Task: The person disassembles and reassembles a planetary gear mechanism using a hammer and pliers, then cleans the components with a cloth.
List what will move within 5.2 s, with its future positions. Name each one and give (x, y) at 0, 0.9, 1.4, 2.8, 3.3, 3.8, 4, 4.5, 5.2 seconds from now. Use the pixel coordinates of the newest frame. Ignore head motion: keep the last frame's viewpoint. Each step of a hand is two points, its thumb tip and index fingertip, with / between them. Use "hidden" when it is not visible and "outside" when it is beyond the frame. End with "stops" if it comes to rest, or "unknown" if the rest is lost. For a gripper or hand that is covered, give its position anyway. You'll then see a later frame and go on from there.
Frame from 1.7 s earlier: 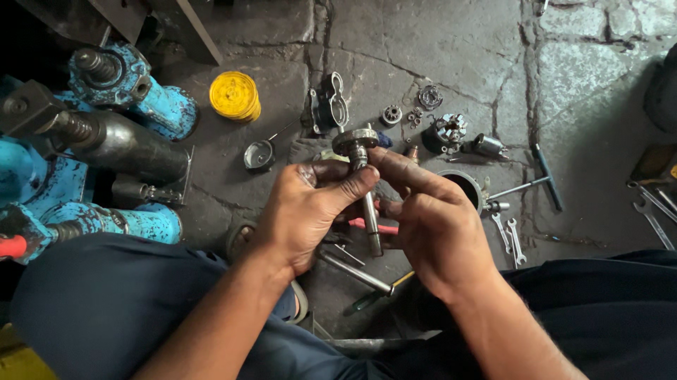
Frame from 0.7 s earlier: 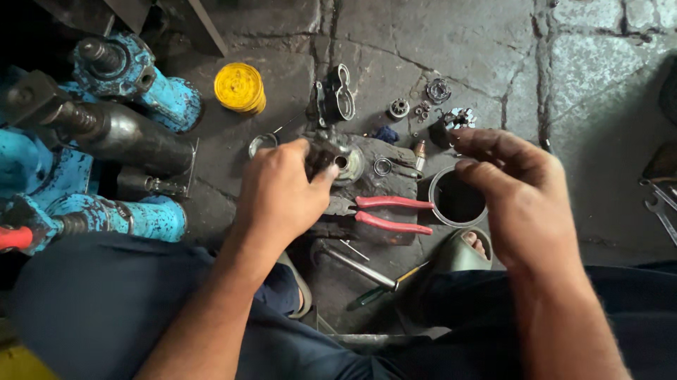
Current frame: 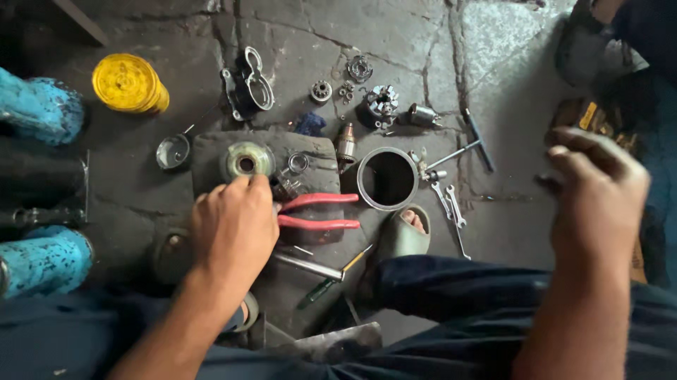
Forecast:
steel shaft with gear carrier: (282, 191) (268, 208) stops
dark blue cloth: (310, 125) (319, 138) (321, 77) (313, 177) (282, 136) (194, 379) (190, 224) (260, 74) (244, 127)
left hand: (262, 194)/(258, 190) (129, 110)/(224, 88) (148, 102)/(233, 75) (171, 137)/(256, 69) (363, 264)/(310, 86) (276, 266)/(155, 15) (99, 106)/(231, 35) (163, 169)/(259, 75) (354, 318)/(338, 143)
right hand: (563, 148)/(558, 123) (340, 162)/(326, 151) (351, 94)/(349, 67) (335, 127)/(319, 145) (322, 123)/(328, 118) (337, 295)/(304, 271) (258, 218)/(259, 174) (298, 67)/(326, 69) (372, 121)/(366, 95)

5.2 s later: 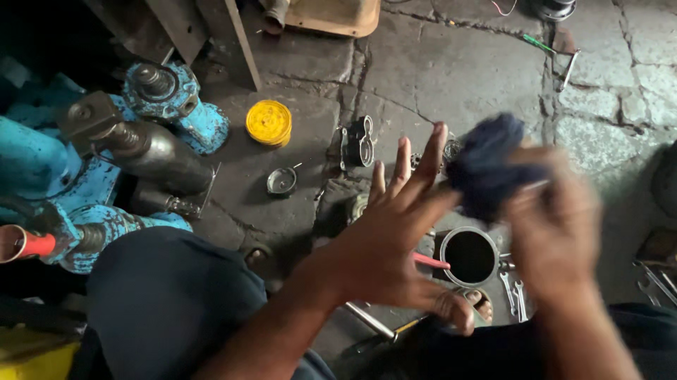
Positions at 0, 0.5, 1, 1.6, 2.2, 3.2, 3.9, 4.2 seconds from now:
dark blue cloth: (489, 167) (436, 321) (429, 252) (491, 199) (360, 183) (355, 198) (357, 205) (359, 212)
small metal ring: (399, 210) (399, 210) (399, 210) (399, 210) (399, 210) hidden hidden (419, 198)
left hand: (457, 338)/(469, 194) (426, 280)/(477, 155) (387, 140)/(484, 127) (472, 281)/(440, 206) (359, 139)/(353, 153) (348, 147)/(336, 140) (356, 157)/(351, 151) (364, 167)/(363, 167)
right hand: (506, 183)/(496, 164) (453, 321)/(452, 333) (403, 280)/(428, 284) (492, 222)/(490, 168) (528, 180)/(500, 188) (409, 224)/(410, 203) (409, 221)/(409, 198) (418, 211)/(416, 189)

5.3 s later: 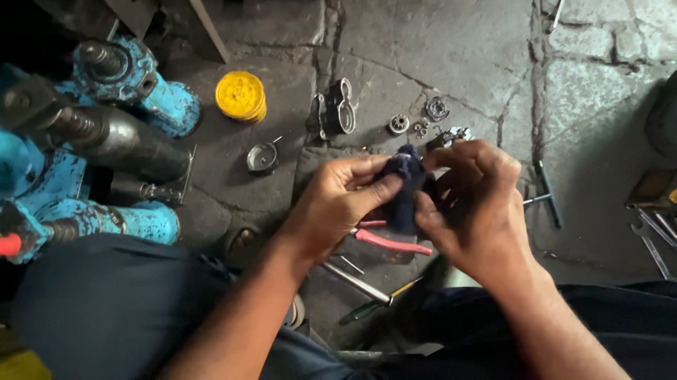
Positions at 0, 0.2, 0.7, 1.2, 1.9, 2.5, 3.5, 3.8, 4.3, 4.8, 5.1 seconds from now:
dark blue cloth: (403, 190) (389, 199) (388, 209) (367, 181) (383, 226) (399, 193) (387, 189) (357, 216) (380, 211) (430, 187) (405, 192)
small metal ring: hidden hidden (393, 177) (413, 176) (405, 180) (446, 156) (440, 178) (437, 186) (400, 176) (415, 192) hidden
left hand: (395, 181)/(413, 170) (395, 190)/(401, 180) (385, 151)/(371, 176) (345, 123)/(342, 163) (392, 184)/(393, 179) (394, 165)/(391, 149) (400, 203)/(402, 173) (365, 163)/(377, 177) (409, 203)/(403, 156) (419, 215)/(420, 167) (418, 212)/(413, 171)
right hand: (418, 200)/(467, 151) (404, 205)/(437, 153) (395, 198)/(449, 136) (410, 196)/(485, 136) (409, 199)/(468, 122) (451, 170)/(460, 134) (421, 209)/(425, 198) (451, 190)/(463, 189) (441, 187)/(449, 157) (455, 186)/(467, 164) (435, 207)/(431, 178)

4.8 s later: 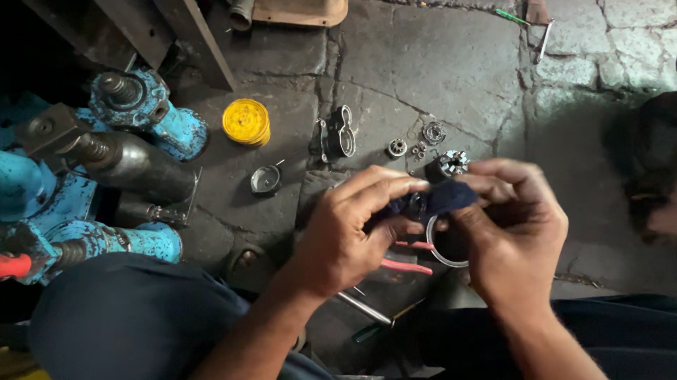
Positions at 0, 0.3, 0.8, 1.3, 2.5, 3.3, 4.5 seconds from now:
dark blue cloth: (428, 201) (405, 206) (409, 207) (382, 203) (401, 219) (396, 227) (398, 221)
small metal ring: (415, 205) hidden hidden hidden (409, 174) stops
left hand: (419, 227)/(419, 181) (418, 225)/(413, 186) (424, 225)/(416, 194) (391, 193)/(393, 173) (404, 188)/(412, 179) (409, 203)/(411, 194) (402, 188)/(410, 172)
right hand: (452, 199)/(463, 179) (434, 219)/(429, 192) (423, 188)/(427, 190) (409, 205)/(410, 194) (432, 188)/(432, 179) (423, 193)/(422, 181) (432, 191)/(430, 184)

